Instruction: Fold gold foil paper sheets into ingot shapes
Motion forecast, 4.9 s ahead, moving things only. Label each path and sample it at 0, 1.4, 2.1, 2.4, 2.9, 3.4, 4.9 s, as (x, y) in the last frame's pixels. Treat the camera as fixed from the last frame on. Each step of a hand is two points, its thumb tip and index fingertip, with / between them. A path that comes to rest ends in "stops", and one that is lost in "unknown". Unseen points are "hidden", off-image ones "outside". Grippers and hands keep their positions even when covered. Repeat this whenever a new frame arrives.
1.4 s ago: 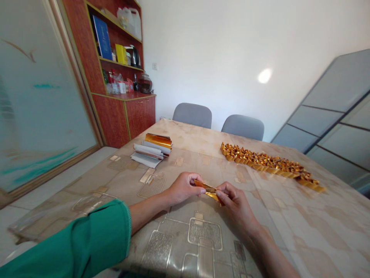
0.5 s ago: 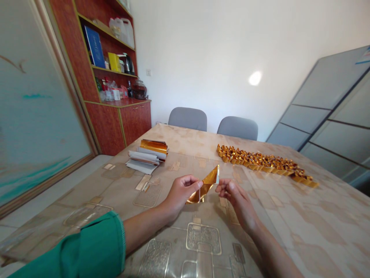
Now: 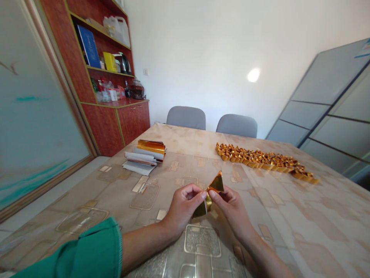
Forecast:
gold foil paper piece: (209, 196) (206, 199) (202, 194) (203, 194) (201, 188) (203, 186) (202, 184)
left hand: (208, 192)/(204, 198) (209, 194)/(206, 194) (205, 192)/(201, 191) (205, 191)/(200, 190) (207, 194)/(202, 194) (208, 191)/(204, 193) (204, 191)/(204, 188)
right hand: (210, 193)/(207, 195) (206, 195)/(210, 203) (206, 204)/(200, 203) (207, 203)/(205, 203) (207, 193)/(210, 201) (209, 191)/(212, 199) (207, 201)/(207, 205)

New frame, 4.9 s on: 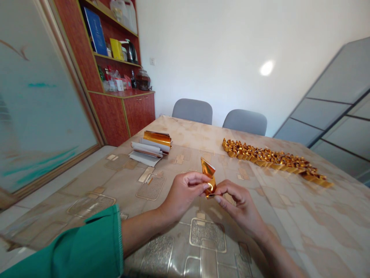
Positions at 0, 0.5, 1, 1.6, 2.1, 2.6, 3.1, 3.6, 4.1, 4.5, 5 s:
left hand: (211, 186)/(211, 184) (213, 185)/(203, 181) (215, 186)/(207, 180) (212, 186)/(205, 181) (214, 189)/(209, 183) (211, 184)/(209, 179) (213, 186)/(210, 187) (214, 188)/(212, 184) (212, 187)/(208, 181) (212, 185)/(208, 185) (210, 188)/(212, 190)
right hand: (215, 196)/(214, 201) (216, 189)/(221, 198) (217, 189)/(219, 199) (214, 190)/(218, 192) (212, 190)/(216, 197) (214, 189)/(217, 195) (212, 190)/(217, 196) (211, 190)/(215, 196) (210, 194)/(211, 199) (213, 188)/(215, 199) (214, 188)/(216, 197)

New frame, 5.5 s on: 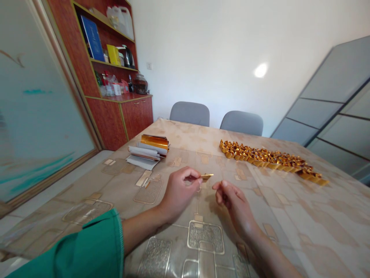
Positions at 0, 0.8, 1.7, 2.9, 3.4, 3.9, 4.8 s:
gold foil paper piece: (204, 178) (205, 189) (209, 187) (210, 188) (209, 187) stops
left hand: (202, 180)/(202, 182) (204, 190)/(199, 188) (209, 188)/(203, 189) (214, 191)/(205, 192) (212, 190)/(205, 190) (213, 192)/(206, 192) (211, 189)/(204, 191)
right hand: (220, 182)/(214, 191) (210, 201)/(208, 202) (215, 190)/(218, 197) (217, 185)/(220, 194) (214, 188)/(216, 193) (215, 188)/(219, 198) (212, 190)/(215, 195)

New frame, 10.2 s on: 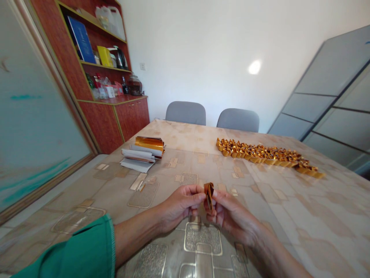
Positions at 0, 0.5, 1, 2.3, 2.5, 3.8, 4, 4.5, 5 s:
gold foil paper piece: (209, 198) (210, 196) (208, 201) (207, 205) (210, 205) (204, 197) stops
left hand: (209, 195)/(209, 200) (209, 202)/(209, 201) (209, 203)/(208, 205) (208, 199)/(205, 201) (208, 203)/(207, 202) (204, 195)/(203, 184) (205, 195)/(202, 186) (204, 192)/(202, 187) (204, 191)/(203, 187)
right hand: (213, 191)/(210, 201) (213, 194)/(208, 200) (213, 197)/(211, 205) (213, 199)/(214, 210) (217, 198)/(216, 211) (212, 192)/(218, 209) (209, 193)/(215, 210) stops

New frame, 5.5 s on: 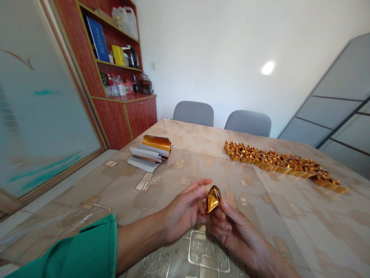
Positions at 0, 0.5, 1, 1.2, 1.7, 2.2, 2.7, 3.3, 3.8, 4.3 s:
gold foil paper piece: (213, 200) (217, 202) (218, 206) (216, 207) (209, 208) (210, 204) (212, 203) (215, 204) (211, 194) (212, 195)
left hand: (208, 190)/(212, 186) (206, 196)/(211, 184) (208, 202)/(214, 192) (211, 203)/(212, 189) (215, 206)/(211, 193) (212, 200)/(213, 191) (213, 203)/(213, 192) (211, 209)/(216, 189) (212, 195)/(207, 191) (213, 201)/(209, 189)
right hand: (222, 200)/(222, 214) (216, 216)/(208, 200) (222, 202)/(211, 200) (222, 202)/(211, 199) (218, 210)/(211, 205) (219, 207)/(215, 208) (221, 208)/(218, 210) (225, 207)/(220, 210) (220, 205)/(219, 188) (213, 206)/(209, 192)

